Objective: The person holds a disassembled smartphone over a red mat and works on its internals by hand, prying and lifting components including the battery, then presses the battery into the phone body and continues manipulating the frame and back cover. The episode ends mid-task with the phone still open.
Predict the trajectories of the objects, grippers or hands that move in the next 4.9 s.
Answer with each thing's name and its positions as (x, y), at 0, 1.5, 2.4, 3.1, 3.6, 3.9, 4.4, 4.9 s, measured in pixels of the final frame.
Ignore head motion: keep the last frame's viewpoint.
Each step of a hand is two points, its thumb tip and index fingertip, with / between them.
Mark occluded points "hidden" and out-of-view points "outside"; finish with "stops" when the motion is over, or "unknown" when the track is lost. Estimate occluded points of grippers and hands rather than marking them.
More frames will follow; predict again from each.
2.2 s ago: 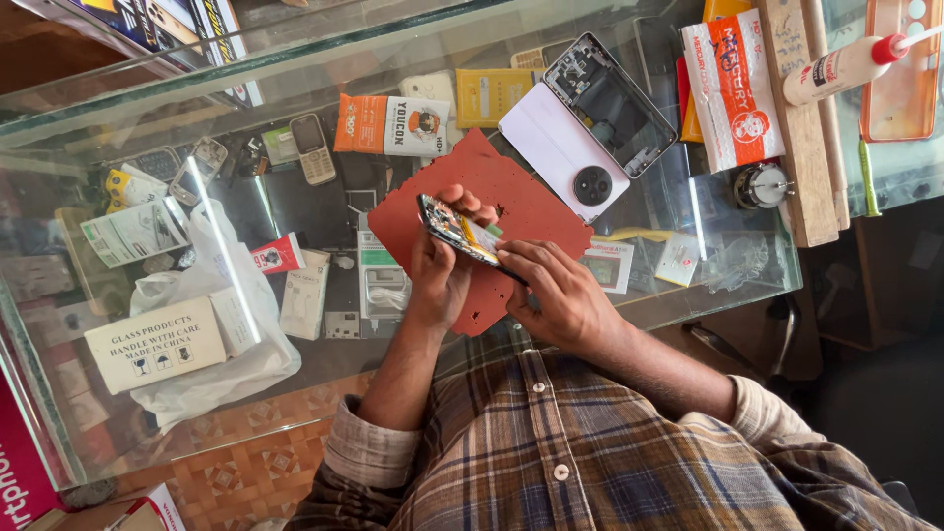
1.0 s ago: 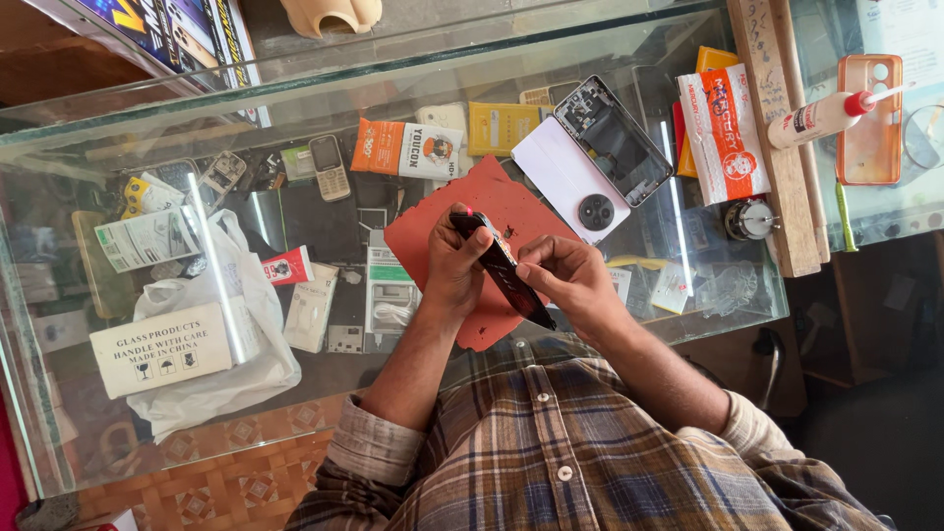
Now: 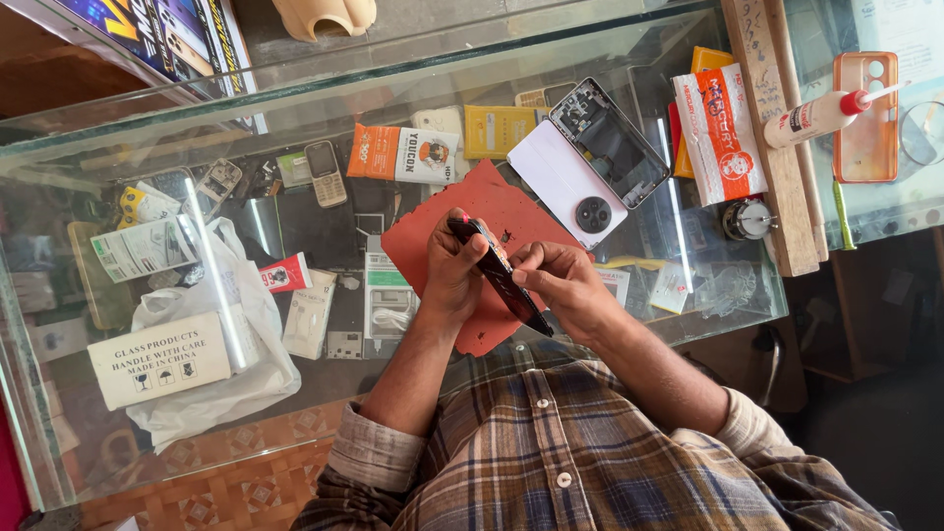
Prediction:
left hand: (485, 231)/(469, 228) (480, 233)/(469, 224) (481, 232)/(470, 225) (488, 224)/(472, 217) (489, 212)/(479, 206) (488, 214)/(477, 199) (490, 210)/(480, 202) (491, 211)/(483, 208)
right hand: (518, 273)/(522, 273) (515, 272)/(523, 274) (514, 273)/(522, 275) (515, 270)/(525, 272) (513, 261)/(521, 263) stops

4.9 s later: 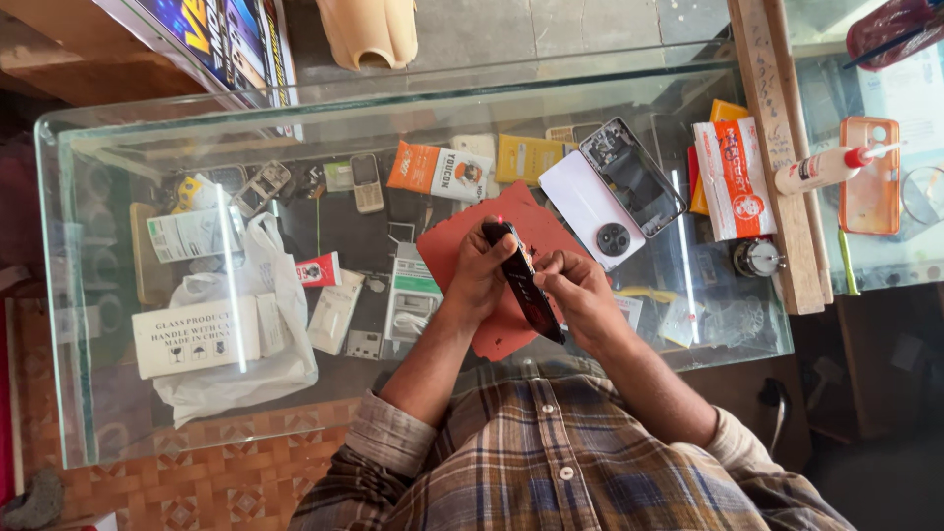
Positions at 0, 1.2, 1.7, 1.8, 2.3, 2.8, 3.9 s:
opened smartphone with screen and battery: (524, 280) (523, 283) (524, 282) (525, 282) (531, 266) (533, 260) (491, 268)
left hand: (519, 225)/(511, 223) (517, 228)/(506, 217) (518, 231)/(509, 224) (516, 233)/(508, 221) (508, 216)/(514, 216) (472, 204)/(511, 207) (412, 232)/(492, 202)
right hand: (534, 272)/(545, 279) (533, 276)/(545, 281) (544, 270)/(545, 278) (558, 264)/(547, 272) (566, 261)/(553, 252) (559, 264)/(558, 248) (497, 338)/(538, 262)

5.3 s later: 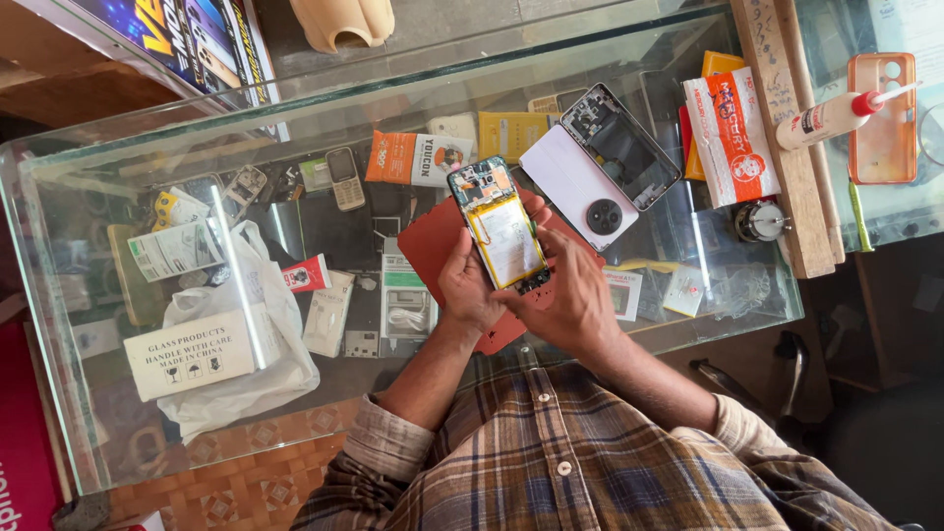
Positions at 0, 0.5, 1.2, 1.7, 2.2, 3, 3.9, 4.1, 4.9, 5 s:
opened smartphone with screen and battery: (500, 227) (492, 230) (493, 229) (497, 232) (506, 233) (511, 229) (515, 231) (508, 248) (515, 260) (517, 262)
silver and black phone mid-frame: (621, 146) (621, 148) (574, 175) (503, 228) (508, 229) (512, 226) (517, 229) (510, 246) (517, 257) (520, 258)
left hand: (460, 225)/(511, 194) (453, 219)/(504, 191) (456, 222)/(509, 196) (460, 224)/(514, 203) (473, 231)/(523, 208) (478, 230)/(527, 203) (502, 243)/(532, 211) (505, 259)/(512, 215) (507, 266)/(531, 239) (513, 270)/(532, 237)
right hand: (501, 297)/(544, 232) (635, 212)/(640, 196) (635, 222)/(625, 206) (558, 265)/(549, 253) (504, 306)/(545, 233) (507, 302)/(505, 252) (515, 304)/(515, 251) (516, 310)/(515, 259) (526, 292)/(556, 218) (544, 275)/(571, 208)

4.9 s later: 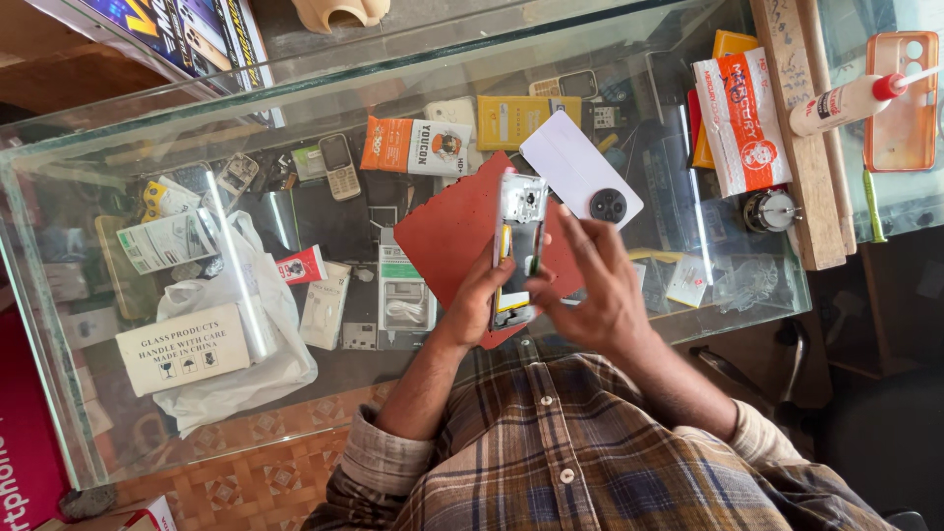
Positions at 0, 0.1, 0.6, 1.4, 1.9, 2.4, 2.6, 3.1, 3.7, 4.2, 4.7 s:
opened smartphone with screen and battery: (516, 252) (518, 253) (539, 265) (534, 292) (537, 293) (542, 291) (546, 283) (546, 287) (555, 283) (561, 290) (543, 304)
silver and black phone mid-frame: (518, 249) (521, 251) (541, 265) (535, 290) (539, 293) (544, 291) (547, 283) (547, 287) (557, 283) (564, 290) (544, 302)
left hand: (507, 259)/(533, 230) (514, 262)/(534, 228) (544, 284)/(548, 235) (545, 295)/(560, 271) (547, 298)/(558, 279) (546, 308)/(545, 291) (547, 304)/(548, 288) (549, 302)/(547, 261) (547, 299)/(550, 254) (547, 312)/(561, 269) (508, 308)/(564, 274)
right hand: (527, 285)/(559, 209) (546, 268)/(575, 198) (556, 256)/(551, 213) (550, 269)/(545, 257) (554, 282)/(546, 273) (559, 291)/(538, 277) (552, 295)/(538, 278) (554, 292)/(542, 279) (561, 291)/(558, 268) (595, 267)/(579, 256) (609, 257)/(593, 250)

